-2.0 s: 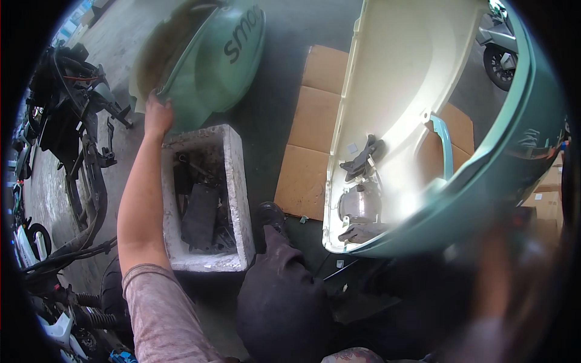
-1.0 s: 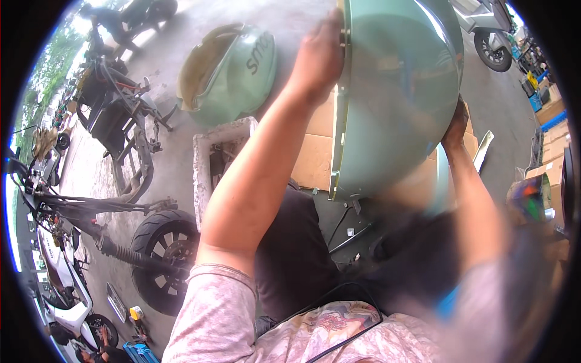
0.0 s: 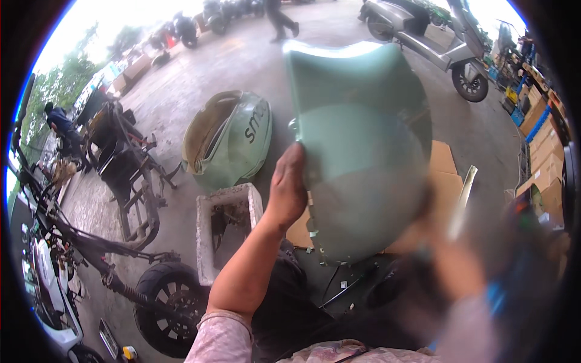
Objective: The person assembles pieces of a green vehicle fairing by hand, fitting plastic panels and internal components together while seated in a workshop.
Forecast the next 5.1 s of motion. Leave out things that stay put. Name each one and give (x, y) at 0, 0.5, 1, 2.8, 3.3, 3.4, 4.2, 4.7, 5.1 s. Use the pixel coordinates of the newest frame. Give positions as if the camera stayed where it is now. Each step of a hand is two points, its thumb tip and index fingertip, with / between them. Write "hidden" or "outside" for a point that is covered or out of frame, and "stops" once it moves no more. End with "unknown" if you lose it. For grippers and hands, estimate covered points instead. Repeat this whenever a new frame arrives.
large green fairing shell: (361, 152) (380, 152) (339, 148) (361, 145) (361, 151) (366, 151) (390, 123) (388, 137) (383, 136)
green vented side panel: (419, 226) (419, 226) (419, 226) (480, 168) (536, 168) (541, 161) (360, 178) (309, 207) (310, 197)
left hand: (315, 158)/(315, 139) (322, 162)/(329, 154) (253, 180)/(272, 168) (331, 111)/(324, 86) (321, 110)/(320, 91) (323, 111)/(322, 93) (352, 143)/(354, 123) (254, 151)/(309, 133) (295, 163)/(311, 152)
right hand: (417, 185)/(424, 174) (418, 195)/(423, 184) (397, 204)/(400, 195) (449, 220)/(451, 214) (545, 188)/(548, 170) (554, 177)/(557, 156) (377, 187)/(386, 160) (321, 211)/(349, 158) (337, 216)/(351, 161)

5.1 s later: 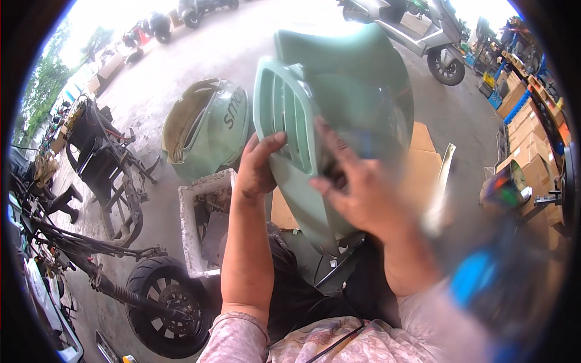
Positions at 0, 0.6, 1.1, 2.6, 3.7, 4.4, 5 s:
large green fairing shell: (359, 104) (350, 127) (383, 124) (351, 132) (324, 142) (323, 134) (359, 139)
green vented side panel: (295, 163) (286, 161) (299, 154) (262, 173) (238, 199) (253, 183) (256, 174)
left hand: (277, 133)/(290, 125) (272, 139)/(279, 130) (288, 129)/(291, 114) (242, 154)/(247, 134) (215, 166)/(238, 151) (228, 179)/(242, 158) (235, 159)/(243, 145)
right hand: (323, 178)/(332, 126) (407, 103)/(403, 104) (425, 116)/(423, 104) (418, 116)/(406, 117) (406, 112)/(397, 115) (407, 112)/(394, 116) (424, 120)/(418, 112)

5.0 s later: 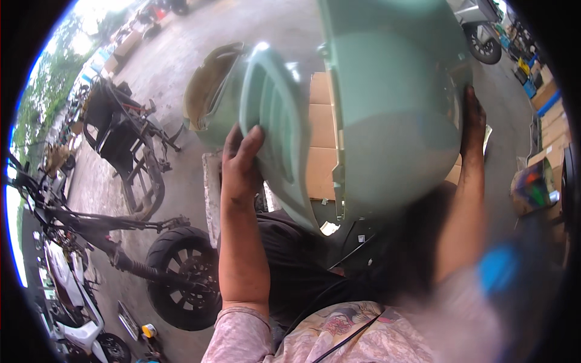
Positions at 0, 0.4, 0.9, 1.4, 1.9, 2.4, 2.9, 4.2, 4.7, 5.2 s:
large green fairing shell: (395, 109) (425, 103) (445, 87) (428, 96) (390, 113) (358, 126) (347, 140) hidden (343, 158) (348, 159)
green vented side panel: (280, 145) (311, 155) (330, 163) (316, 145) (315, 146) (272, 148) (247, 183) (224, 195) (222, 177) (214, 184)
left hand: (255, 129)/(264, 112) (300, 128)/(307, 117) (320, 142)/(322, 137) (306, 135)/(311, 125) (284, 125)/(288, 105) (232, 120)/(255, 103) (203, 133)/(230, 121) (174, 143)/(197, 127) (169, 121)/(179, 112) (185, 130)/(171, 115)
right hand: (467, 95)/(460, 86) (475, 87)/(460, 80) (467, 82)/(459, 76) (459, 83)/(444, 82) (461, 80)/(446, 78) (451, 72)/(436, 76) (451, 80)/(431, 85) unknown

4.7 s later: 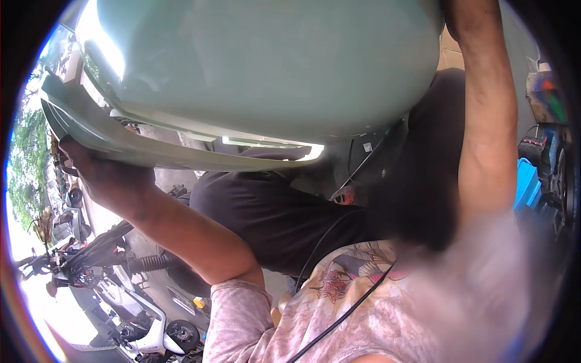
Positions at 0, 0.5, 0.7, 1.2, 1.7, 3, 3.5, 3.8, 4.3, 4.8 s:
large green fairing shell: (268, 64) (278, 61) (276, 63) (274, 64) (339, 41) outside outside outside outside outside
green vented side panel: (154, 150) (157, 157) (170, 153) (166, 128) (185, 98) (172, 89) (154, 92) (143, 111) (223, 47) (200, 69)
left hand: (68, 144)/(83, 119) (99, 128)/(87, 121) (88, 129)/(89, 119) (93, 115)/(97, 102) (95, 94)/(107, 72) (152, 39)/(173, 35) (155, 41)/(173, 36) (131, 55)/(160, 43) (142, 43)/(188, 2) (125, 56)/(166, 22)

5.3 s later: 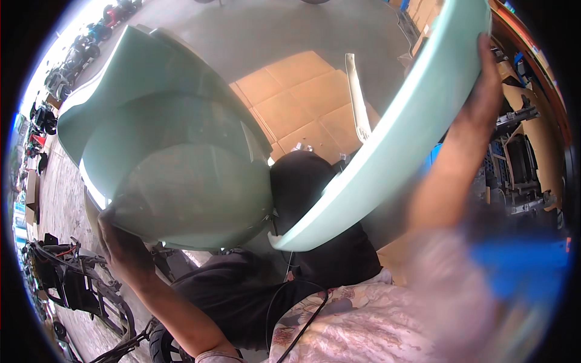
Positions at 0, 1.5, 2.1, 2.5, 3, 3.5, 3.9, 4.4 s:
large green fairing shell: (172, 154) (174, 179) (152, 202) (166, 147) (170, 155) (185, 150) (183, 159) (185, 165)
green vented side panel: (399, 150) (300, 144) stops
green vented side panel: (357, 98) (362, 106) (361, 98) (380, 84) (401, 24) (391, 235) (299, 244) (305, 244)
left hand: (112, 220)/(112, 206) (115, 196)/(84, 182) (74, 258)/(82, 243) (85, 234)/(95, 219) (96, 194)/(111, 189) (98, 162)/(115, 158) stops
right hand: (483, 42)/(456, 25) (355, 140)/(371, 133) (374, 122)/(373, 116) (386, 137)/(384, 127) (377, 93)/(371, 90) (359, 114)/(352, 109) (355, 137)/(356, 123) (376, 117)/(362, 111)

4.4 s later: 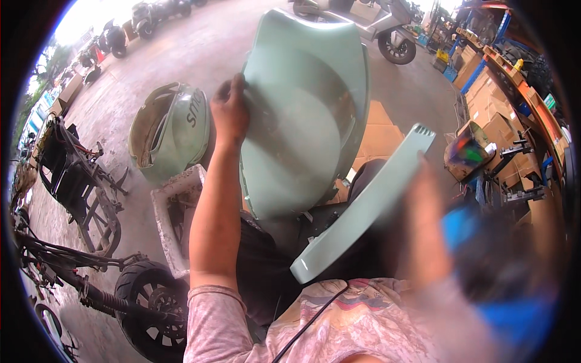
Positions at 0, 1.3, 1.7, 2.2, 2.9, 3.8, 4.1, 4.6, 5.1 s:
large green fairing shell: (304, 118) (287, 88) (285, 95) (279, 98) (280, 101) (309, 111) (314, 119) (306, 108) (296, 111)
green vented side panel: (368, 207) (239, 144) (243, 141) (237, 142) (235, 148) (143, 167) (170, 141) (206, 134) (237, 125)
left hand: (240, 75)/(246, 82) (190, 89)/(208, 81) (195, 93)/(211, 89) (191, 94)/(207, 89) (186, 95)/(201, 90) (115, 30)/(125, 29) (113, 41)/(123, 40) (167, 108)/(177, 104) (221, 125)/(213, 112)
right hand: (425, 153)/(416, 148) (232, 104)/(239, 97) (296, 73)/(323, 58) (300, 75)/(311, 61) (340, 71)/(332, 82) (363, 73)/(352, 76) (369, 72)/(355, 76) (365, 74)/(353, 80) (359, 77)/(345, 84)

